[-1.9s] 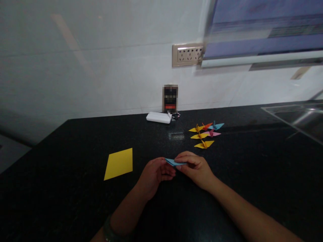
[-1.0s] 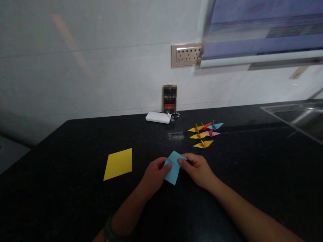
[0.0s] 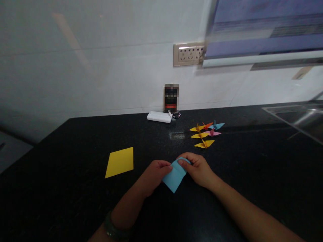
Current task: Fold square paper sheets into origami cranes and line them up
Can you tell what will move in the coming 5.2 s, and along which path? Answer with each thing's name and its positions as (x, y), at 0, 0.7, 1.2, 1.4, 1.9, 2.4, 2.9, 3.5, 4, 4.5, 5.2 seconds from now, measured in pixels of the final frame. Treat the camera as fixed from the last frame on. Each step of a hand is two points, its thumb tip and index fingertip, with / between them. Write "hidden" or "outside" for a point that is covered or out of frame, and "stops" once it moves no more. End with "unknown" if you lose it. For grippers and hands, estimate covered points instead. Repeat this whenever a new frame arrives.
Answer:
light blue origami paper: (175, 176) (168, 171) (168, 172) (169, 172) (170, 173) (170, 173) (171, 174) (172, 173) (171, 169) (174, 164) (174, 161)
left hand: (173, 167)/(174, 170) (168, 161)/(171, 164) (170, 160)/(170, 166) (172, 162)/(171, 165) (173, 162)/(173, 167) (168, 155)/(172, 166) (174, 165)/(172, 168) (174, 165)/(174, 169) (171, 162)/(170, 164) (169, 158)/(170, 157) (170, 158)/(172, 162)
right hand: (179, 161)/(177, 164) (183, 169)/(171, 165) (182, 172)/(170, 169) (179, 170)/(171, 163) (175, 166)/(177, 169) (175, 166)/(177, 169) (176, 168)/(177, 171) (176, 167)/(177, 171) (183, 163)/(183, 167) (179, 161)/(179, 164) (181, 159)/(182, 148)

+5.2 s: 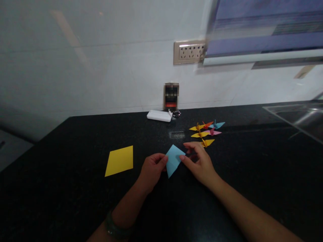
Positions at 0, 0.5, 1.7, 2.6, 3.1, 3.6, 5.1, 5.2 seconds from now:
light blue origami paper: (174, 159) (176, 164) (169, 171) (172, 167) (174, 171) (174, 171) (170, 170) (170, 170)
left hand: (169, 157)/(171, 160) (174, 162)/(176, 163) (170, 158)/(170, 164) (170, 161)/(173, 160) (172, 164)/(173, 162) (173, 163)/(171, 161) (168, 160)/(169, 161) (168, 159)/(169, 161)
right hand: (181, 157)/(181, 147) (179, 157)/(179, 156) (180, 169)/(170, 167) (176, 163)/(179, 168) (178, 164)/(180, 169) (178, 165)/(175, 163) (180, 171)/(168, 168) (180, 171)/(168, 169)

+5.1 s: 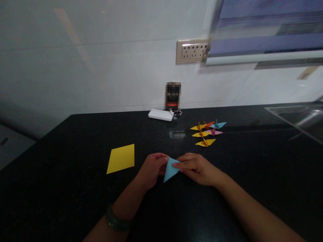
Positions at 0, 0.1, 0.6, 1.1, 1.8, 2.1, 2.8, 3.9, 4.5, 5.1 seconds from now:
light blue origami paper: (171, 169) (171, 169) (173, 171) (175, 170) (171, 161) (175, 162) (175, 160) (174, 159) (180, 159) (181, 169)
left hand: (170, 158)/(170, 159) (170, 158)/(170, 160) (173, 160)/(171, 162) (174, 161)/(174, 164) (168, 153)/(167, 157) (172, 156)/(170, 159) (171, 156)/(171, 160) (170, 155)/(171, 159) (174, 158)/(175, 162) (177, 158)/(179, 171)
right hand: (181, 170)/(170, 166) (182, 170)/(170, 167) (185, 169)/(173, 170) (178, 164)/(176, 166) (187, 155)/(187, 158) (176, 162)/(180, 166) (177, 166)/(179, 163) (177, 170)/(179, 165) (178, 162)/(180, 162) (183, 166)/(178, 162)

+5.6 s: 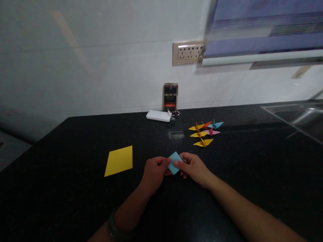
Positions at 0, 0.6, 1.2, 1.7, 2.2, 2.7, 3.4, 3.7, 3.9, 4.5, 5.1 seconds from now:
light blue origami paper: (175, 163) (178, 169) (177, 159) (174, 157) (174, 158) (178, 164) (173, 162) (174, 164) (171, 161) stops
left hand: (171, 158)/(172, 165) (176, 164)/(176, 174) (173, 161)/(175, 165) (176, 164)/(175, 167) (176, 164)/(174, 170) (178, 165)/(179, 171) (173, 160)/(175, 163) stops
right hand: (175, 160)/(176, 163) (174, 164)/(177, 165) (173, 165)/(175, 165) (173, 164)/(175, 165) (180, 154)/(180, 151) (182, 152)/(180, 161) (178, 157)/(178, 160) (179, 157)/(178, 154) (176, 159)/(180, 158) (177, 158)/(180, 156) (176, 160)/(178, 158)

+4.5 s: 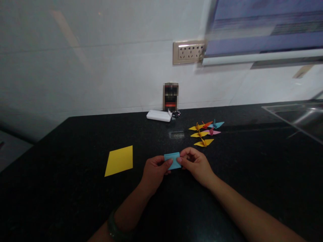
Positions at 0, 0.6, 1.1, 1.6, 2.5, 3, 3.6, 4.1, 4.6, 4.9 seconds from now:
right hand: (177, 158)/(181, 157) (176, 160)/(179, 159) (177, 160)/(178, 160) (177, 161)/(178, 163) (176, 162)/(177, 163) (176, 162)/(176, 162) (178, 159)/(179, 163) (177, 163)/(172, 160) (178, 166)/(170, 161) (178, 160)/(177, 161)

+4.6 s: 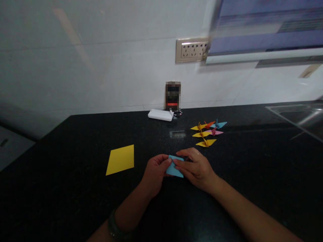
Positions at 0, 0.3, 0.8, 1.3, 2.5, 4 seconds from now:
right hand: (180, 167)/(172, 161) (181, 160)/(179, 161) (182, 159)/(183, 163) (182, 161)/(181, 162) (183, 160)/(182, 160) (181, 165)/(174, 161)

